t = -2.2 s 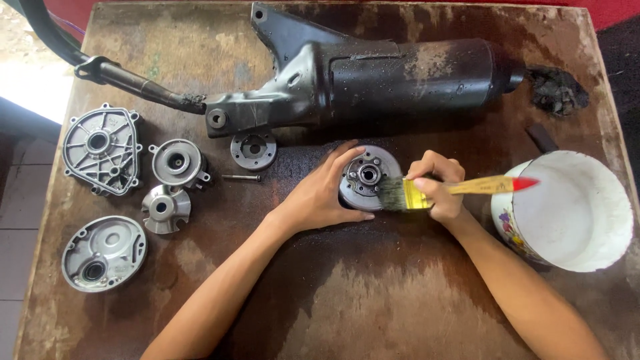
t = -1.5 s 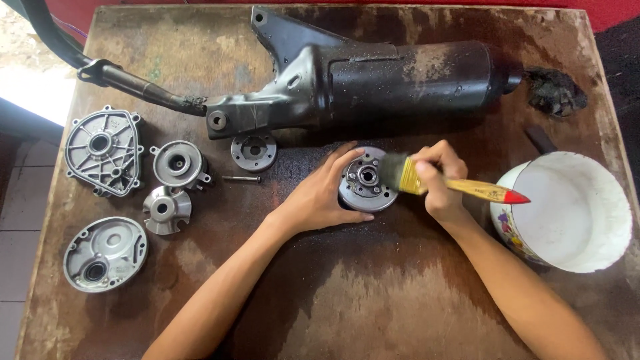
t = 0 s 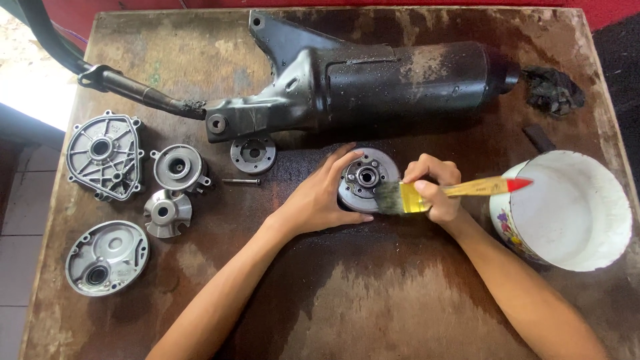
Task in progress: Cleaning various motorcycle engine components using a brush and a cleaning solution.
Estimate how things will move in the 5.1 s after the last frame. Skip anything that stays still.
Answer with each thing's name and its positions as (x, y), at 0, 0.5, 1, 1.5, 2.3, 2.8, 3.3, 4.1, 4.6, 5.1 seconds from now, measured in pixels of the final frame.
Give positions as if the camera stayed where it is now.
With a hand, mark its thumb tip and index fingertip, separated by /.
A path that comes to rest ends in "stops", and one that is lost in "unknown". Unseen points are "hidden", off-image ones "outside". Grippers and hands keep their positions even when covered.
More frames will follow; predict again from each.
paintbrush with red-tipped wooden handle: (452, 191) (452, 183) (453, 178) (454, 177) (452, 182) (450, 185) (451, 184) (448, 187) (456, 180) (457, 179)
right hand: (422, 184)/(414, 183) (424, 176)/(418, 177) (430, 163)/(421, 161) (428, 164)/(420, 165) (423, 178)/(414, 177) (423, 180)/(416, 182) (419, 173)/(418, 174) (421, 170)/(416, 169) (431, 163)/(424, 163) (429, 169)/(421, 171)

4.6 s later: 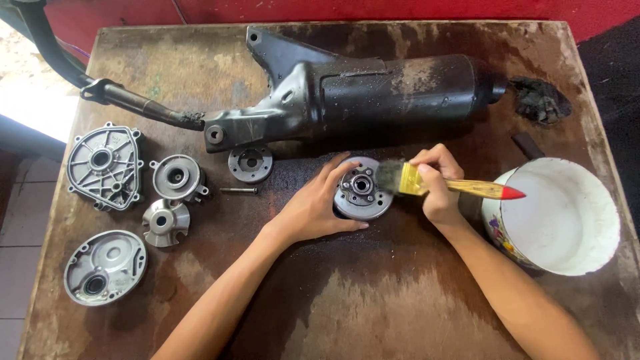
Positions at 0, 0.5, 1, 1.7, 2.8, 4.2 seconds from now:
right hand: (425, 168)/(418, 168) (424, 174)/(416, 176) (418, 184)/(413, 185) (419, 171)/(416, 171) (422, 176)/(417, 177) (419, 185)/(414, 184)

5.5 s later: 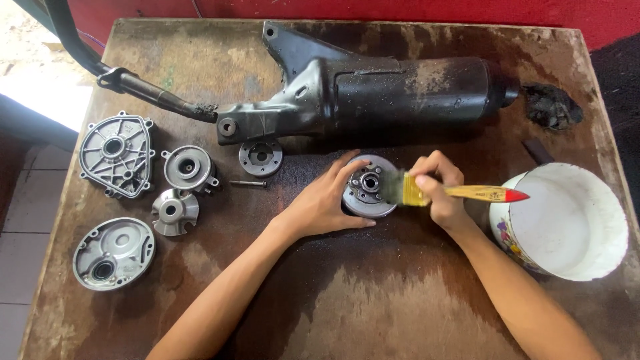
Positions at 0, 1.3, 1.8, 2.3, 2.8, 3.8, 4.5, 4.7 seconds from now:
right hand: (422, 178)/(420, 179) (424, 185)/(419, 185) (420, 180)/(419, 180) (428, 166)/(425, 166) (424, 185)/(419, 185) (426, 166)/(423, 167) (422, 181)/(421, 180) (421, 171)/(421, 174)

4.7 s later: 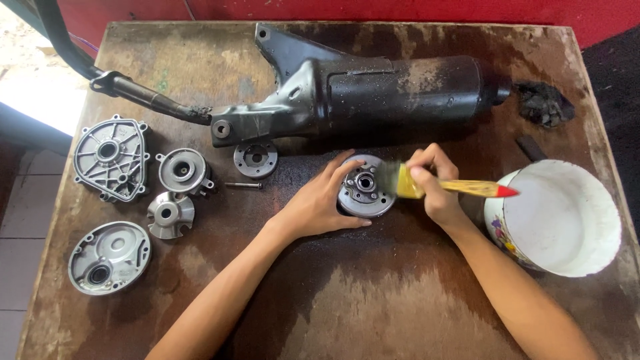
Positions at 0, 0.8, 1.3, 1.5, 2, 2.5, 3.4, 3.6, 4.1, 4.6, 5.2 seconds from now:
paintbrush with red-tipped wooden handle: (446, 185) (444, 185) (450, 186) (449, 185) (440, 184) (449, 183) (443, 177) (412, 182) (382, 170) (389, 170) (384, 170)
left hand: (367, 228)/(360, 157) (367, 229)/(362, 157) (365, 228)/(360, 156) (366, 227)/(360, 157) (366, 229)/(360, 158) (366, 227)/(361, 157) (366, 228)/(355, 153) (364, 229)/(350, 148) (361, 225)/(343, 143) stops
right hand: (416, 171)/(416, 173) (416, 166)/(414, 166) (419, 178)/(416, 179) (417, 175)/(420, 177) (414, 165)/(412, 163) (422, 166)/(420, 168) (413, 160)/(408, 160) (379, 165)/(377, 161) (353, 173)/(348, 163) (357, 174)/(350, 169) (355, 160)/(356, 154)

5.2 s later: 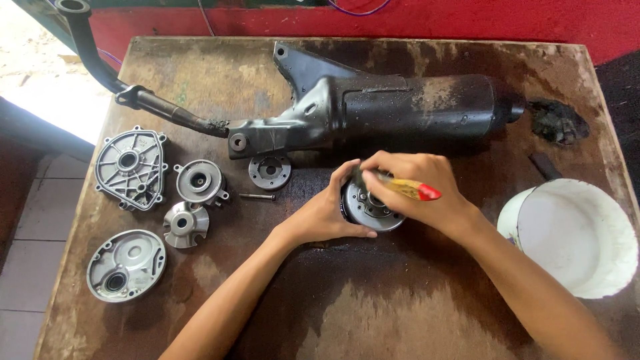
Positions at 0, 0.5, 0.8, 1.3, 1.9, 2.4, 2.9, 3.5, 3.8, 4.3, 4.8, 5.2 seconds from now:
paintbrush with red-tipped wooden handle: (395, 185) (395, 189) (402, 210) (431, 234) (445, 228) (397, 246) (337, 237) (404, 251) (472, 234) (509, 174) (455, 210) (433, 224)
round steel flywheel rotor: (374, 200) (373, 199) (373, 200) (376, 200) (367, 205) (302, 234) (210, 281) (254, 249) stops
small metal disc with holes: (269, 170) (269, 170) (269, 170) (269, 170) (269, 170) (269, 170) (269, 170) (261, 180) (285, 203) (347, 209) (390, 189) (385, 183)
long steel bolt: (257, 196) (257, 196) (257, 196) (257, 196) (257, 196) (257, 196) (257, 196) (236, 220) (221, 237) (266, 211) stops
left hand: (371, 238)/(352, 156) (371, 238)/(356, 157) (371, 238)/(357, 158) (371, 241)/(361, 163) (380, 250)/(369, 197) (322, 269)/(309, 219) (262, 247)/(243, 226) (277, 203)/(275, 170) (291, 213)/(279, 190) (336, 179)/(356, 182) (375, 161)/(400, 149) (371, 158)/(398, 148)
right hand: (367, 175)/(367, 169) (365, 182)/(365, 174) (372, 206)/(368, 200) (394, 231)/(392, 221) (414, 206)/(418, 194) (362, 236)/(362, 220) (300, 224)/(300, 214) (359, 232)/(362, 224) (427, 213)/(427, 201) (485, 174)/(488, 173) (421, 184)/(417, 174) (414, 190)/(408, 188)

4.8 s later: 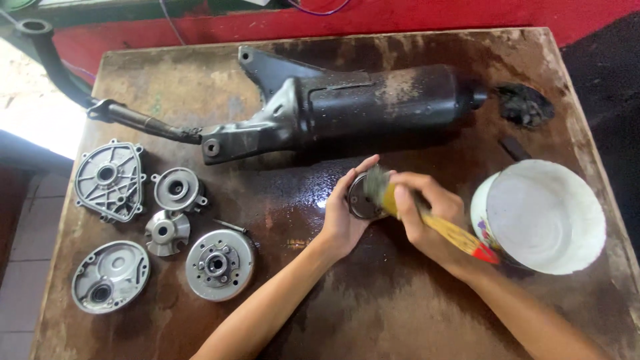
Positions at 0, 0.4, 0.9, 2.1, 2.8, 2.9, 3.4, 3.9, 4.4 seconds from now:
paintbrush with red-tipped wooden handle: (428, 218) (410, 231) (413, 232) (404, 222) (407, 227) (416, 209) (415, 213) (405, 212) (399, 213)
small metal disc with holes: (368, 196) (364, 190) (359, 190) (357, 191) (352, 187) (348, 185) (352, 188) stops
left hand: (351, 169)/(377, 156) (348, 166)/(376, 155) (343, 166)/(367, 155) (343, 168)/(368, 154) (332, 164)/(356, 151) (329, 163)/(351, 148) (333, 165)/(357, 152) (333, 163)/(359, 152) (338, 165)/(362, 154)
right hand: (394, 193)/(391, 182) (390, 198)/(385, 195) (394, 194)/(391, 196) (380, 195)/(379, 190) (382, 198)/(382, 195) (387, 191)/(388, 190) (392, 195)/(391, 193) (386, 190)/(386, 186) (379, 191)/(380, 180)

